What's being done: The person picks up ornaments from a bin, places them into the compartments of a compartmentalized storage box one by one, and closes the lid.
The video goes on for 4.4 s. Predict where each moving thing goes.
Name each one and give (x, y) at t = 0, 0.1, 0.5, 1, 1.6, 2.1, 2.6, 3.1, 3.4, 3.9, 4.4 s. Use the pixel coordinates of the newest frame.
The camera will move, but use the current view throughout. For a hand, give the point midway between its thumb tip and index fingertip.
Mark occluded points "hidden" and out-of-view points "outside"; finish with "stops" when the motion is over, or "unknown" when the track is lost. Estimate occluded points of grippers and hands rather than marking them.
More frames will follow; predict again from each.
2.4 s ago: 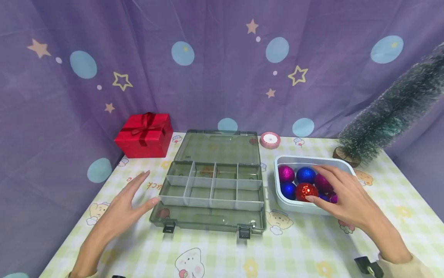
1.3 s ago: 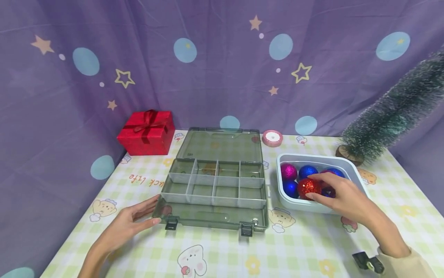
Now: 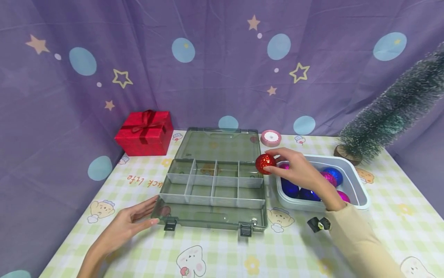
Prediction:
red glitter ball ornament: (265, 164) (263, 164) (260, 166) (250, 173) stops
magenta glitter ball ornament: (327, 181) (327, 181) (327, 181) (327, 181) (327, 181) (327, 181) (327, 181) (324, 181) (325, 181) (320, 177) (301, 169)
right hand: (261, 162) (258, 162) (253, 163) (258, 163) (282, 165) (305, 169) (321, 174) (320, 178) (318, 178) (316, 176) (297, 168)

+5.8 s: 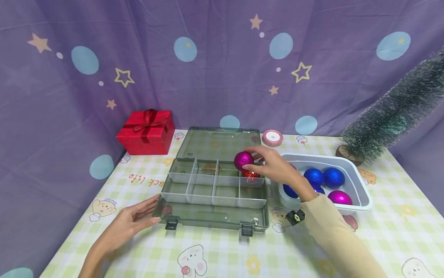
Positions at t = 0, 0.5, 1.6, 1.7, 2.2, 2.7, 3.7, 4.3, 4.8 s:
magenta glitter ball ornament: (243, 161) (226, 172) stops
right hand: (239, 160) (229, 158) (263, 162) (268, 163) (285, 165) (286, 168) (281, 171) (286, 168) (289, 162)

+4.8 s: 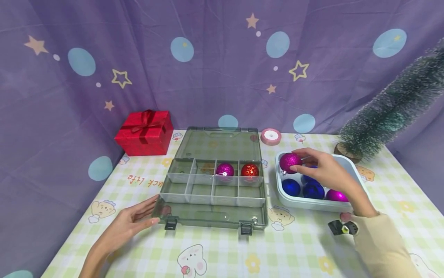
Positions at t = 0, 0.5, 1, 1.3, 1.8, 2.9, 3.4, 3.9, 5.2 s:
magenta glitter ball ornament: (290, 163) (276, 161) (253, 161) (243, 161) (225, 158) (203, 163) (206, 171) stops
right hand: (287, 161) (273, 160) (250, 159) (239, 159) (222, 157) (206, 156) (210, 157) (227, 155) (307, 163)

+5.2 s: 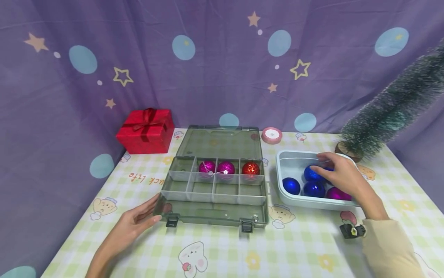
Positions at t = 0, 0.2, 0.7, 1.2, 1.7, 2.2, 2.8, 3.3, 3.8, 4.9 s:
blue glitter ball ornament: (313, 173) (313, 173) (309, 174) (306, 173) (302, 172) (297, 162) (279, 155) (256, 155) (234, 155) (198, 154)
right hand: (307, 162) (309, 165) (305, 172) (301, 171) (295, 169) (292, 160) (275, 153) (252, 153) (229, 153) (192, 152)

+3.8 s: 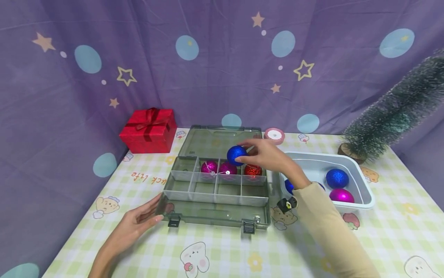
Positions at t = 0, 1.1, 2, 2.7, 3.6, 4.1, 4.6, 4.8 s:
blue glitter ball ornament: (237, 155) (201, 155) (185, 155) (187, 167) stops
right hand: (231, 153) (195, 152) (179, 152) (195, 148) (257, 153) (293, 162) (316, 168) (322, 172)

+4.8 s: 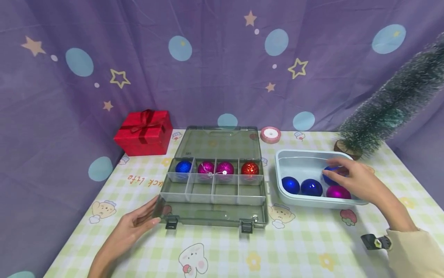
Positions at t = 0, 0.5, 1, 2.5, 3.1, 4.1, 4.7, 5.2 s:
blue glitter ball ornament: (332, 175) (332, 175) (323, 172) (317, 165) (305, 162) (268, 171) (256, 179) (249, 189)
right hand: (319, 169) (325, 173) (320, 172) (310, 162) (300, 160) (263, 169) (249, 176) (259, 175)

